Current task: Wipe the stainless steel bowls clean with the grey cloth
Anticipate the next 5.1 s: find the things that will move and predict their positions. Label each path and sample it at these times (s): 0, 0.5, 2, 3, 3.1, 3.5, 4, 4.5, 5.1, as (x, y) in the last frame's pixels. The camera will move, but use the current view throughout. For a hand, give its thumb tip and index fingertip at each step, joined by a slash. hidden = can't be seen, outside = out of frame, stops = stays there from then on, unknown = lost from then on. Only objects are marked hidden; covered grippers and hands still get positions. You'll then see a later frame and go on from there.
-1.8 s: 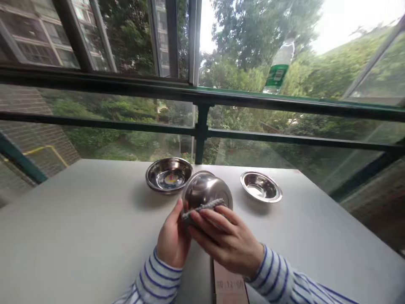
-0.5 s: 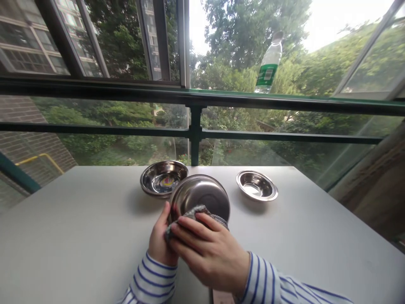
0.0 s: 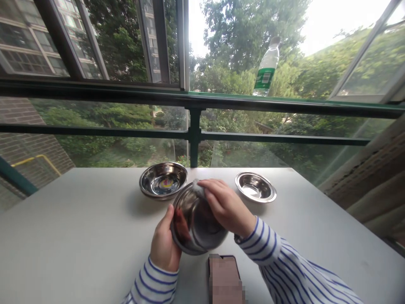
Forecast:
stainless steel bowl: (200, 218) (196, 217) (192, 220) (205, 211) (205, 215) (204, 218) (205, 222) stops
grey cloth: (200, 187) (214, 190) (187, 220) (248, 220) (250, 219) (254, 220) (253, 227) (241, 220) (249, 229)
left hand: (177, 206)/(183, 199) (170, 206)/(179, 198) (170, 209)/(180, 200) (209, 220)/(210, 221) (213, 230)/(216, 230) (208, 243)/(214, 241) (178, 217)/(172, 216) (184, 220)/(182, 211) (184, 222)/(179, 207)
right hand: (207, 195)/(195, 187) (215, 182)/(205, 179) (196, 248)/(182, 225) (249, 205)/(243, 195) (251, 204)/(245, 196) (258, 200)/(244, 196) (248, 212)/(244, 201) (243, 225)/(235, 211) (249, 220)/(239, 206)

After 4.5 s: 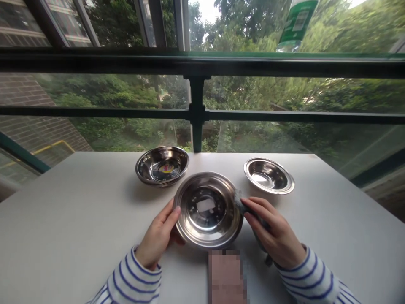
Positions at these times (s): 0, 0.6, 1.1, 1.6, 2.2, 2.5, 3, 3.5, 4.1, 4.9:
stainless steel bowl: (208, 210) (208, 208) (209, 205) (211, 205) (211, 206) (212, 205) (212, 203) (210, 201) (213, 202) (211, 199)
grey cloth: (247, 211) (255, 220) (260, 212) (244, 231) (234, 215) (221, 224) (222, 220) (215, 218) (216, 218) (195, 212)
left hand: (184, 208)/(183, 198) (183, 210)/(180, 194) (186, 206)/(184, 191) (187, 207)/(187, 190) (190, 210)/(186, 192) (189, 212)/(188, 192) (187, 209)/(187, 191) (187, 207)/(184, 190) (189, 207)/(187, 193) (186, 210)/(186, 195)
right hand: (248, 216)/(240, 201) (256, 211)/(245, 195) (259, 208)/(262, 198) (251, 242)/(238, 224) (242, 234)/(227, 216) (224, 256)/(213, 227) (237, 248)/(216, 229) (232, 243)/(211, 228) (229, 246)/(210, 227) (197, 243)/(187, 214)

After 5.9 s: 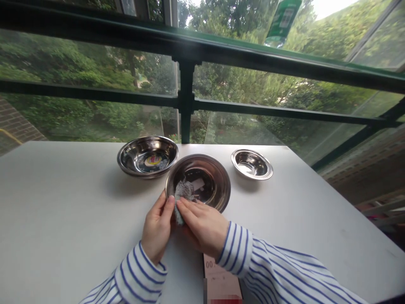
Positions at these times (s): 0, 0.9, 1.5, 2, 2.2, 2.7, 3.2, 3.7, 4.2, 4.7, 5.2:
grey cloth: (182, 198) (195, 206) (194, 201) (205, 205) (192, 207) (205, 204) (203, 207) (198, 208) (188, 200) (206, 205) (204, 205)
left hand: (176, 197)/(174, 186) (182, 199)/(180, 187) (185, 197)/(183, 183) (181, 198)/(175, 183) (182, 199)/(178, 185) (181, 199)/(177, 184) (179, 198)/(175, 184) (174, 196)/(173, 185) (183, 197)/(186, 189) (178, 194)/(185, 192) (175, 193)/(180, 188)
right hand: (185, 227)/(176, 203) (201, 229)/(188, 213) (199, 227)/(188, 206) (212, 231)/(200, 215) (197, 232)/(185, 210) (214, 232)/(200, 215) (213, 234)/(198, 219) (203, 236)/(190, 218) (190, 226)/(179, 203) (213, 229)/(200, 212) (214, 231)/(201, 214)

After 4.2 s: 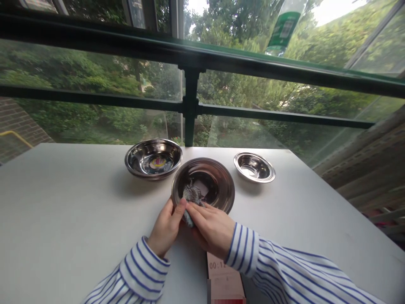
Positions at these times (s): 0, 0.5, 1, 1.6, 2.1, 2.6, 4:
grey cloth: (191, 202) (209, 207) (207, 207) (203, 207) (206, 209) (201, 210) (195, 208)
left hand: (186, 198)/(189, 191) (182, 195)/(188, 193) (179, 194)/(183, 189) (181, 196)/(185, 188) (181, 194)/(187, 191) (177, 192)/(181, 187) (179, 193)/(185, 188)
right hand: (193, 227)/(183, 205) (215, 231)/(202, 214) (217, 233)/(203, 216) (209, 235)/(197, 213) (217, 237)/(201, 219) (212, 237)/(195, 219) (202, 235)/(190, 214)

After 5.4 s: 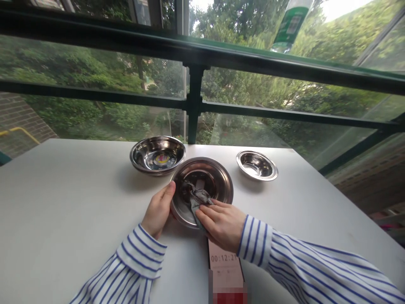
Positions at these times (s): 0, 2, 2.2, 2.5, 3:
right hand: (204, 225)/(196, 212) (206, 232)/(194, 213) (210, 230)/(198, 214) (208, 230)/(197, 213) (205, 234)/(197, 212)

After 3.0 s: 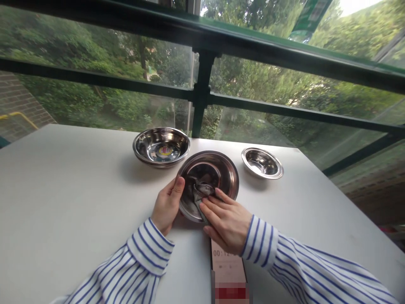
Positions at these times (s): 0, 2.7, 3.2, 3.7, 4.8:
grey cloth: (202, 198) (193, 199) (190, 199) (202, 201) (218, 205)
left hand: (180, 179)/(187, 172) (170, 174)/(185, 168) unknown
right hand: (205, 228)/(198, 205) (197, 230)/(188, 208) (196, 228)/(185, 211) (212, 226)/(202, 215) (225, 198)/(210, 189)

